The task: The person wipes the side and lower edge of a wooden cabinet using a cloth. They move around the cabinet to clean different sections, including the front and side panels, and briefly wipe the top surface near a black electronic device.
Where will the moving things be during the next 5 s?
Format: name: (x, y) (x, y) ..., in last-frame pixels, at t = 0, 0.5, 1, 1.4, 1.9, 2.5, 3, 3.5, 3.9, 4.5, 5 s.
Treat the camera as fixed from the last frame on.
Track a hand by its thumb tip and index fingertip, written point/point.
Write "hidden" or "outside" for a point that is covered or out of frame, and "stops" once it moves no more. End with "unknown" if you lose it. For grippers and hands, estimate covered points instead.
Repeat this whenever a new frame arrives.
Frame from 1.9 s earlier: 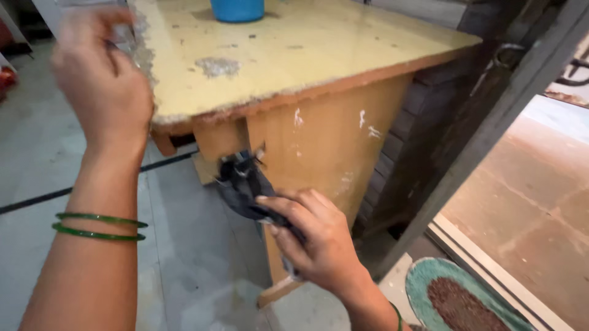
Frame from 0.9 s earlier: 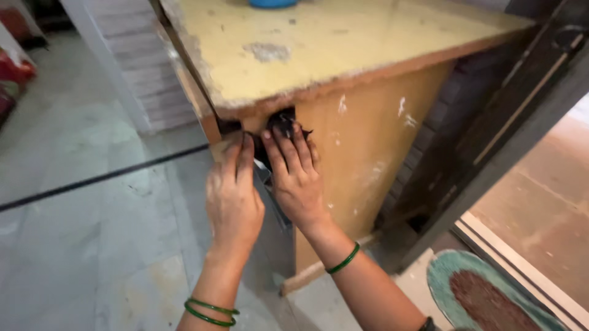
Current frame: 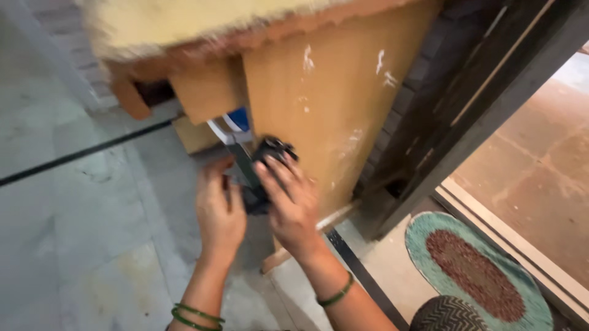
grey and black striped cloth: (267, 161) (306, 227) (298, 207) (278, 155) (322, 205) (321, 245) (312, 184) (286, 183) (300, 173) (307, 163) (314, 152)
left hand: (233, 182)/(233, 164) (218, 231)/(216, 224) (258, 171)/(247, 166) (254, 175)/(248, 177) (308, 229)/(263, 196) (318, 197)/(316, 189) (279, 157)/(281, 142) (273, 153)/(281, 140) (271, 157)/(283, 134) (271, 140)/(270, 107) (276, 134)/(273, 89)
right hand: (277, 198)/(261, 172) (311, 248)/(311, 215) (299, 215)/(311, 185) (277, 190)/(271, 165) (337, 186)/(340, 168) (333, 224)/(309, 209) (312, 207)/(312, 172) (285, 193)/(279, 172) (287, 185)/(282, 168) (305, 153)/(306, 122) (298, 158)/(292, 125)

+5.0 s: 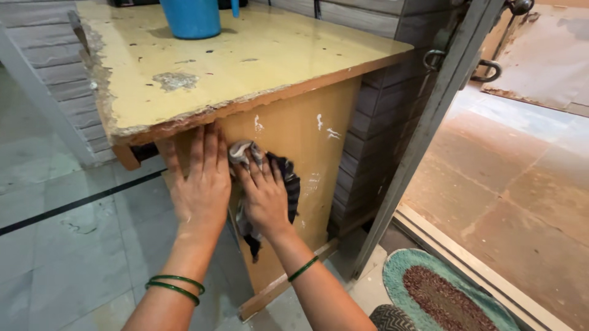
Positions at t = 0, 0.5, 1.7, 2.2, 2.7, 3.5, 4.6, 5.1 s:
grey and black striped cloth: (262, 184) (263, 180) (265, 175) (265, 163) (261, 198) (269, 241) (325, 226) (344, 199)
left hand: (224, 168)/(219, 131) (220, 166)/(217, 133) (220, 172)/(218, 132) (232, 184)/(232, 150) (222, 230)/(235, 202) (245, 291)/(244, 264) (303, 228)/(307, 204) (295, 219)/(298, 199)
right hand: (249, 189)/(241, 160) (256, 176)/(250, 147) (261, 159)/(284, 133) (240, 167)/(252, 140) (233, 206)/(245, 186) (265, 245)/(285, 231) (323, 235)/(319, 216) (343, 191)/(357, 176)

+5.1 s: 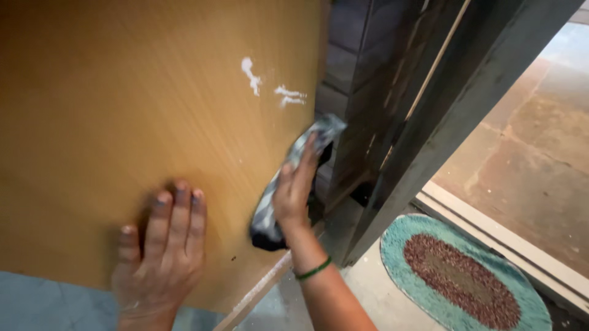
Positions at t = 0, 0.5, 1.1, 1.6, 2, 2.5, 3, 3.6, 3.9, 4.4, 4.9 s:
grey and black striped cloth: (287, 179) (287, 153) (272, 106) (271, 194) (255, 142) (100, 163) (295, 123) (217, 195) (186, 262) (191, 277) (104, 322)
left hand: (196, 229)/(195, 195) (192, 226)/(192, 191) (192, 226)/(189, 190) (198, 223)/(198, 185) (197, 230)/(195, 191) (147, 250)/(161, 231) (148, 206)/(158, 185) (155, 318)/(161, 304) outside outside outside
right hand: (283, 167)/(307, 140) (286, 130)/(310, 99) (262, 80)/(279, 47) (307, 135)/(315, 126) (239, 151)/(255, 112) (97, 197)/(60, 177) (304, 88)/(316, 75) (195, 211)/(220, 187) (175, 281)/(171, 266) (185, 271)/(220, 248) outside/(76, 324)

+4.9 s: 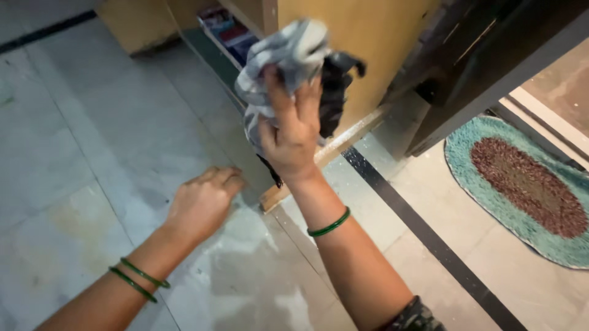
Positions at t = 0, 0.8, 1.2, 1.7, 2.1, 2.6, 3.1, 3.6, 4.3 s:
grey and black striped cloth: (290, 78) (283, 216) (350, 173) (276, 202) (289, 195) (299, 188) (321, 178) (315, 187) (306, 156)
left hand: (222, 195)/(237, 185) (228, 225)/(233, 222) (246, 211)/(248, 202) (250, 208)/(260, 185) (249, 210)/(262, 189) (271, 214)/(273, 188) (289, 199)/(281, 180) (290, 197)/(285, 181) (293, 202)/(289, 191)
right hand: (265, 107)/(268, 63) (291, 228)/(272, 221) (363, 155)/(370, 149) (273, 200)/(290, 183) (282, 193)/(274, 177) (298, 182)/(289, 174) (318, 174)/(308, 162) (310, 187)/(308, 168) (295, 167)/(307, 146)

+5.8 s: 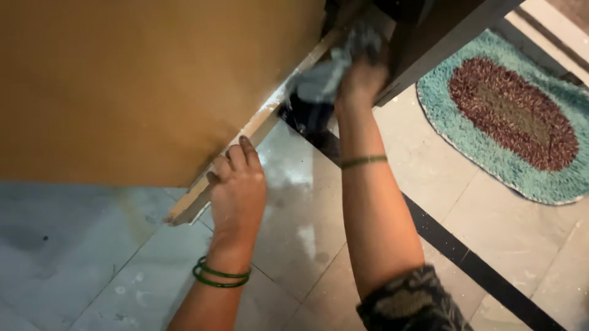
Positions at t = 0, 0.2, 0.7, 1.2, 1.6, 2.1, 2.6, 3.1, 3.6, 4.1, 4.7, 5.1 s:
grey and black striped cloth: (324, 78) (303, 94) (304, 87) (272, 164) (286, 138) (336, 49) (304, 119) (315, 48) (264, 118) (276, 96) (262, 140) (276, 123)
left hand: (245, 167)/(240, 140) (248, 165)/(245, 139) (248, 160)/(246, 134) (244, 161)/(235, 138) (235, 163)/(232, 136) (241, 161)/(238, 132) (239, 161)/(236, 133) (240, 154)/(239, 131) (238, 171)/(234, 143) (234, 169)/(234, 148) (240, 191)/(231, 138) (243, 197)/(236, 151)
right hand: (354, 57)/(362, 40) (324, 56)/(328, 33) (327, 44)/(339, 24) (255, 137)/(270, 119) (287, 118)/(296, 96) (324, 60)/(338, 34) (284, 131)/(282, 110) (296, 67)/(299, 38) (260, 91)/(274, 69) (254, 126)/(265, 92) (262, 126)/(269, 101) (257, 145)/(259, 120)

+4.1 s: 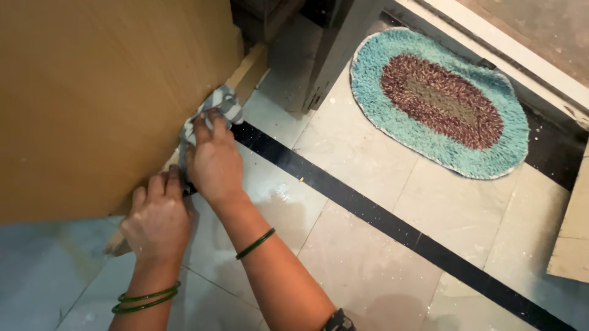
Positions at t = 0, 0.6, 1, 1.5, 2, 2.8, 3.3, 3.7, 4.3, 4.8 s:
grey and black striped cloth: (210, 120) (200, 161) (212, 144) (205, 170) (217, 186) (237, 63) (142, 167) (238, 61) (206, 141) (188, 174)
left hand: (174, 190)/(172, 170) (182, 210)/(168, 161) (184, 216)/(175, 173) (181, 217)/(178, 178) (194, 205)/(198, 193) (150, 205)/(143, 177) (147, 221)/(145, 200) (159, 220)/(157, 216) (163, 214)/(149, 175) (159, 204)/(149, 177)
right hand: (190, 148)/(199, 117) (200, 148)/(204, 125) (195, 165)/(195, 143) (203, 173)/(198, 160) (244, 176)/(233, 145) (233, 65)/(267, 50) (149, 187)/(150, 154) (237, 66)/(250, 35) (205, 154)/(220, 128) (185, 180)/(201, 151)

